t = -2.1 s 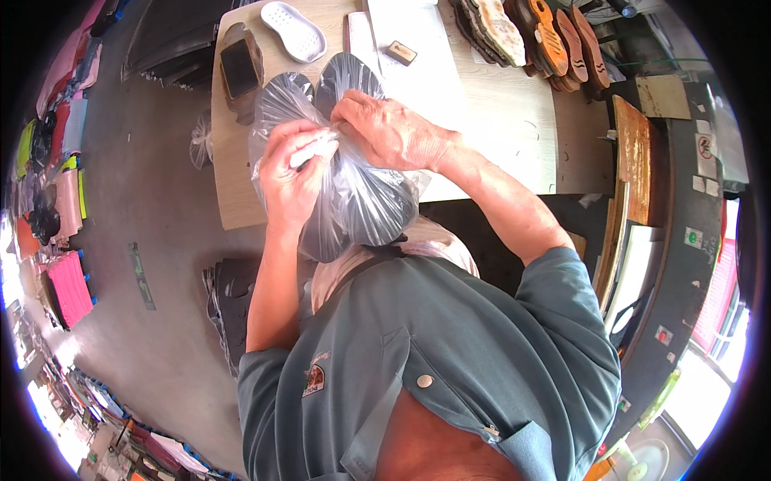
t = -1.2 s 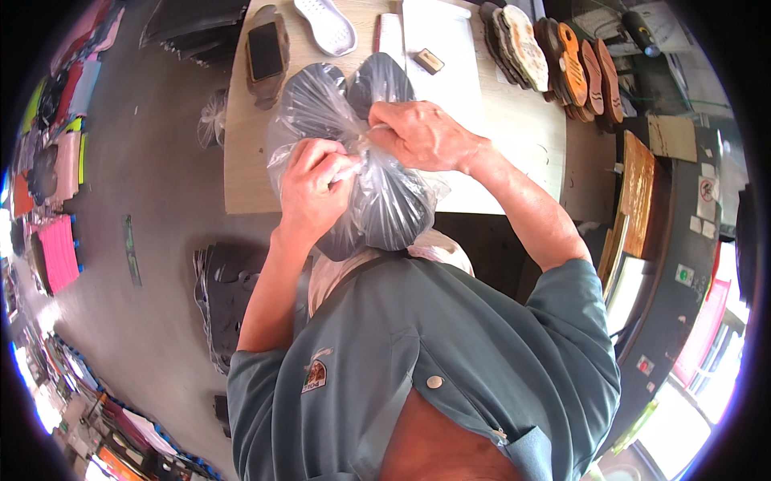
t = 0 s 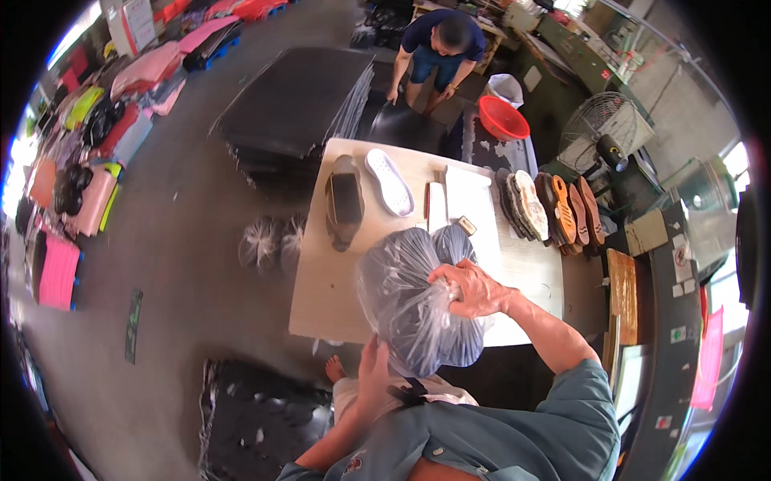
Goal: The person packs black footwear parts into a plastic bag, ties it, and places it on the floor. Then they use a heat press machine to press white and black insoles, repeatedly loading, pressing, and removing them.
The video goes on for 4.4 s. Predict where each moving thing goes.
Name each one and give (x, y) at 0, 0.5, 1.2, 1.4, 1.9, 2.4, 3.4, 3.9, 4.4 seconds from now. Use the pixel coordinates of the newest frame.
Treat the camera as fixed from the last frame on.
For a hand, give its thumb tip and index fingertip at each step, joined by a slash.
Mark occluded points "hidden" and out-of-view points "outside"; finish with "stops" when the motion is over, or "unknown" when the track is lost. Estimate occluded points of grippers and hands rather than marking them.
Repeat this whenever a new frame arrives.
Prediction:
clear plastic bag of black footwear parts: (419, 295) (419, 298) (406, 318) (384, 329) (260, 312) (179, 258) (208, 232) (225, 234) (230, 241)
left hand: (383, 349)/(379, 334) (383, 342)/(403, 351) (375, 337)/(416, 329) (352, 337)/(397, 338) (248, 323)/(298, 337) (179, 280)/(206, 275) (192, 286)/(190, 284) (188, 277)/(185, 278) (188, 278)/(184, 279)
right hand: (456, 301)/(434, 281) (450, 308)/(430, 279) (442, 342)/(420, 315) (411, 364)/(391, 331) (254, 361)/(246, 322) (176, 262)/(167, 247) (213, 245)/(211, 239) (225, 245)/(226, 241) (232, 252)/(230, 247)

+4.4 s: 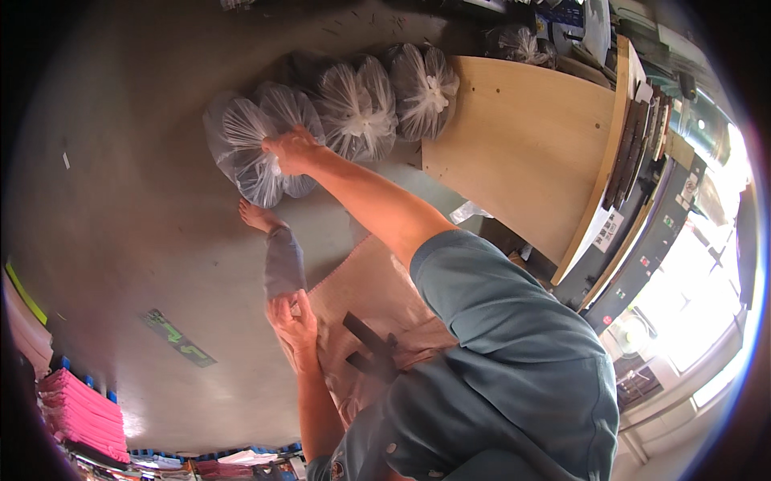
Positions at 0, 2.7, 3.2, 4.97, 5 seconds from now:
left hand: (300, 291)/(297, 299) (656, 347)/(648, 355) (603, 286)/(602, 286) (675, 233)/(676, 235) (674, 232)/(676, 232)
right hand: (287, 162)/(269, 151) (504, 310)/(501, 306) (512, 304)/(510, 301) (603, 273)/(606, 278) (603, 273)/(606, 278)

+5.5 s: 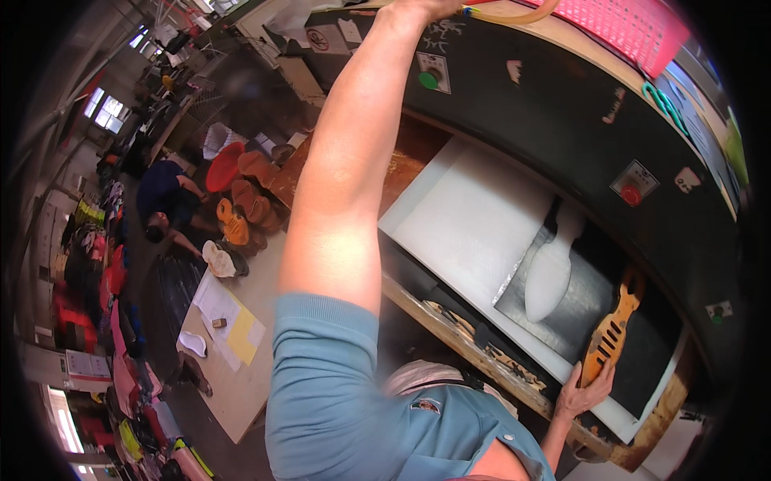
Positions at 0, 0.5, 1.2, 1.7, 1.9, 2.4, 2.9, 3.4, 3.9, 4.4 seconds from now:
green air blow gun with hose: hidden hidden hidden hidden hidden (278, 163) (334, 353) (342, 320) (388, 312) (450, 358)
left hand: (508, 16)/(496, 15) (504, 9)/(490, 20) (454, 43)/(461, 38) (427, 27)/(423, 18) outside (137, 160)/(173, 149) (300, 344)/(313, 303) (353, 301)/(357, 309) (397, 299)/(399, 300) (463, 349)/(462, 357)
right hand: (582, 367)/(610, 361) (584, 366)/(611, 361) (584, 366)/(612, 360) (586, 365)/(614, 359) (586, 367)/(614, 361) (601, 368)/(636, 351) (323, 374)/(326, 362) (513, 356)/(523, 351) (551, 367)/(565, 356) (548, 365)/(563, 355)

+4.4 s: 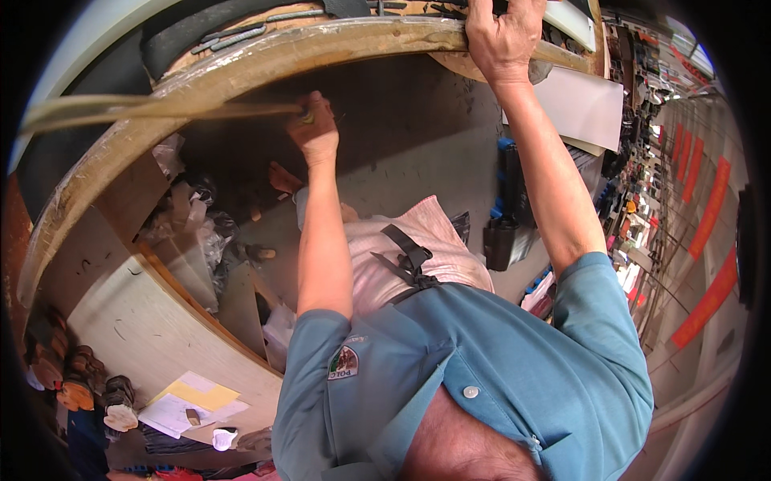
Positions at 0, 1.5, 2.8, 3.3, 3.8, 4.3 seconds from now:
green air blow gun with hose: (307, 117) (306, 150) (169, 190) (220, 112) (345, 91) (379, 111)
left hand: (307, 91)/(316, 101) (318, 132)/(321, 127) (171, 162)/(182, 168) (194, 98)/(198, 94) (342, 65)/(353, 75) (392, 90)/(385, 81)

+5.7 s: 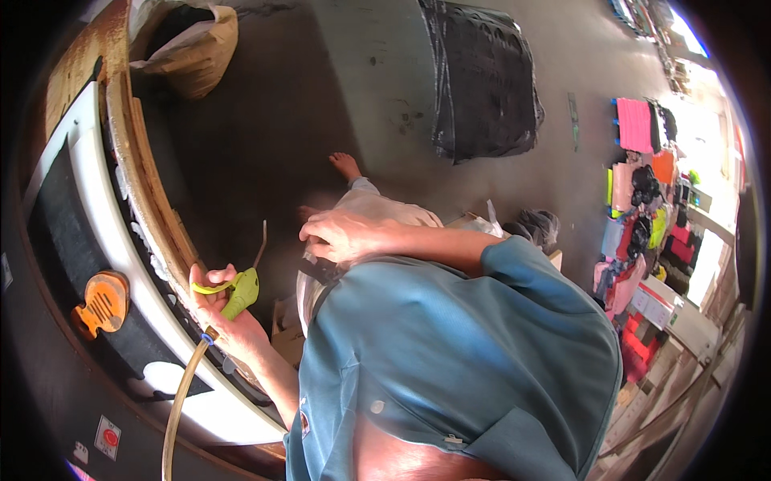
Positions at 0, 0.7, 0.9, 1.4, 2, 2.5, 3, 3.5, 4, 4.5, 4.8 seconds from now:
orange sole-shaped cutting die: (104, 303) (104, 303) (104, 303) (104, 303) (104, 303) (104, 303) (104, 303) (104, 303) (95, 308) (69, 64) (87, 60)
green air blow gun with hose: (239, 292) outside outside outside outside outside outside outside outside stops
left hand: (195, 314)/(193, 269) outside unknown
right hand: (313, 251)/(308, 241) (162, 280)/(157, 280) (175, 280)/(173, 281) (178, 269)/(174, 273) (178, 268)/(174, 271) (175, 265)/(172, 270) (177, 267)/(174, 270) (147, 297)/(118, 286) (130, 301)/(98, 295) (94, 69)/(84, 52) (111, 190)/(78, 189)

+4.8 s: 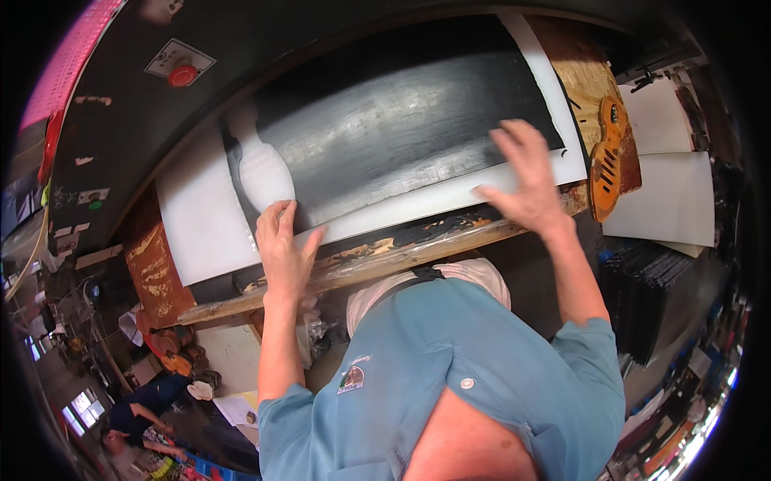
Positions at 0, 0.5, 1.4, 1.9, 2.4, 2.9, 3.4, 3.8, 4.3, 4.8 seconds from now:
green air blow gun with hose: (46, 195) (46, 195) (46, 195) (46, 195) (46, 195) (43, 186) (98, 307) (163, 261) (220, 152) (190, 227)
black sheet with sole-shaped cutout: (398, 132) (382, 120) (543, 333) (534, 380) (492, 302) (472, 286) (471, 275) (497, 273) stops
left hand: (317, 228)/(294, 202) (315, 229)/(305, 232) (470, 286)/(477, 269) (346, 177)/(327, 143) (315, 232)/(324, 193) (47, 176)/(45, 169) (60, 357)/(61, 318) (138, 238)/(170, 192) (199, 107)/(217, 111) (161, 191)/(190, 206)
right hand: (488, 186)/(505, 137) (425, 177)/(397, 150) (603, 477)/(609, 477) (571, 408)/(572, 409) (529, 331)/(531, 335) (486, 274)/(492, 284) (474, 264)/(483, 280) (479, 272)/(486, 285) (484, 288)/(484, 291) (480, 294)/(481, 295)

